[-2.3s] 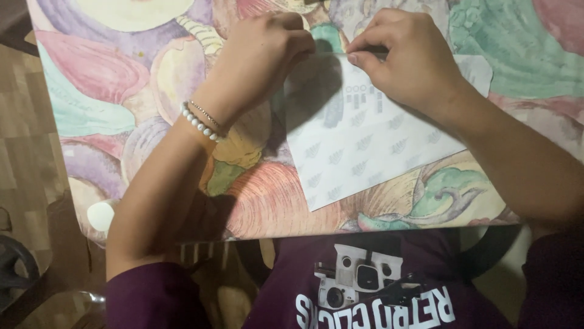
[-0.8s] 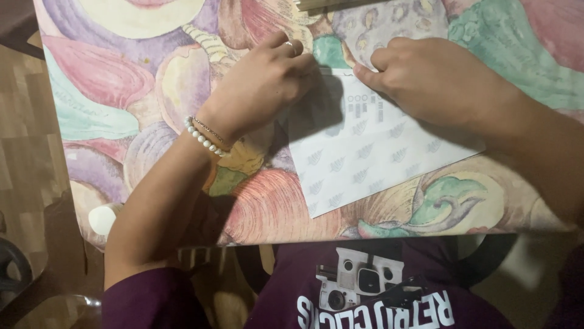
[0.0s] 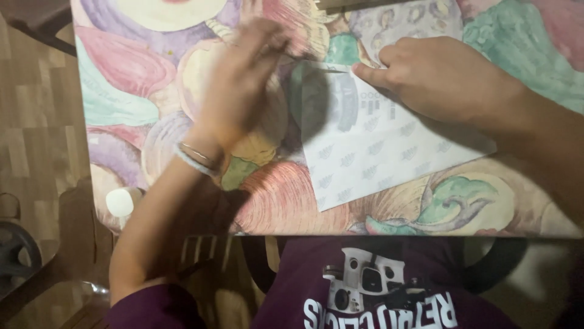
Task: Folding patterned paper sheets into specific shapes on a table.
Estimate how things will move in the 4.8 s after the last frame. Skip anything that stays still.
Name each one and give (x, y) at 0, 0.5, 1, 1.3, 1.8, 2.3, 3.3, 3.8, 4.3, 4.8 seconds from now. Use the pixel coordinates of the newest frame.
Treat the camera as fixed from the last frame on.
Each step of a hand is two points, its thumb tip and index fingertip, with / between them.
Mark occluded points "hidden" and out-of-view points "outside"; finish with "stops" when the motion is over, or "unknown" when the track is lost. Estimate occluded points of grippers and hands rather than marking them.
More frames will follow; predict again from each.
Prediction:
white leaf-patterned paper sheet: (383, 130) (390, 129) (394, 131) (397, 128) (397, 128) (398, 129) (397, 127) stops
left hand: (284, 60)/(292, 46) (351, 97)/(354, 69) (342, 102)/(359, 66) (344, 99)/(377, 63) (341, 93)/(374, 71) (356, 100)/(397, 64) (385, 99)/(416, 70) (397, 96)/(427, 67) (398, 101)/(449, 68) (405, 99)/(446, 69)
right hand: (405, 76)/(355, 59) (436, 76)/(414, 67) (505, 90)/(436, 61) (488, 90)/(420, 62) (478, 86)/(417, 67) (484, 92)/(420, 67) (499, 91)/(439, 72) (487, 94)/(453, 71) (527, 76)/(518, 82) (495, 88)/(481, 81)

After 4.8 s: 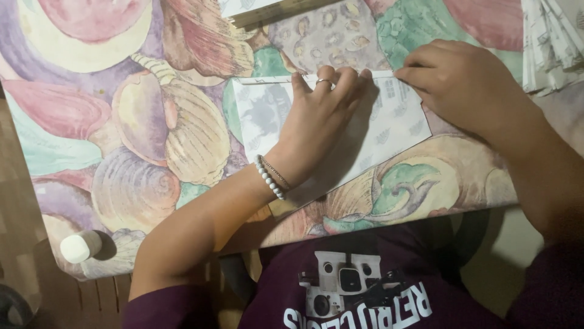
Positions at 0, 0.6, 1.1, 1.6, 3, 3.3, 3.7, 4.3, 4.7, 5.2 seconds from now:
white leaf-patterned paper sheet: (330, 130) (330, 130) (331, 130) (378, 62) (410, 96) (389, 106) (366, 90) (389, 106) (383, 116) (378, 120)
left hand: (335, 104)/(362, 71) (342, 96)/(357, 81) (347, 76)/(352, 82) (327, 37)/(342, 24) (245, 93)/outside (282, 95)/(281, 74) (263, 107)/(274, 85) (285, 134)/(281, 125) (278, 152)/(287, 138) (281, 156)/(290, 141)
right hand: (414, 80)/(401, 76) (447, 67)/(430, 61) (474, 35)/(453, 11) (531, 10)/outside (403, 79)/outside (350, 88)/(280, 61) (309, 144)/(299, 130) (318, 190)/(321, 151) (316, 190)/(323, 157) (334, 171)/(328, 165)

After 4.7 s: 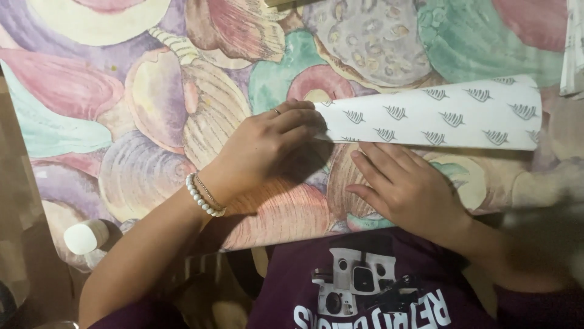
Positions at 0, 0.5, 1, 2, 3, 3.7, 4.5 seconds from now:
white leaf-patterned paper sheet: (424, 115) (421, 119) (407, 117) (410, 117) (401, 116) (408, 116) (410, 116)
left hand: (306, 147)/(320, 133) (310, 151)/(323, 136) (312, 160)/(317, 151) (319, 155)/(328, 145) (313, 167)/(323, 149) (320, 156)/(356, 140) (320, 153)/(340, 145)
right hand: (344, 188)/(354, 155) (366, 169)/(363, 163) (370, 145)/(357, 135) (421, 149)/(398, 145) (413, 106)/(407, 91) (429, 149)/(411, 143) (445, 155)/(433, 149)

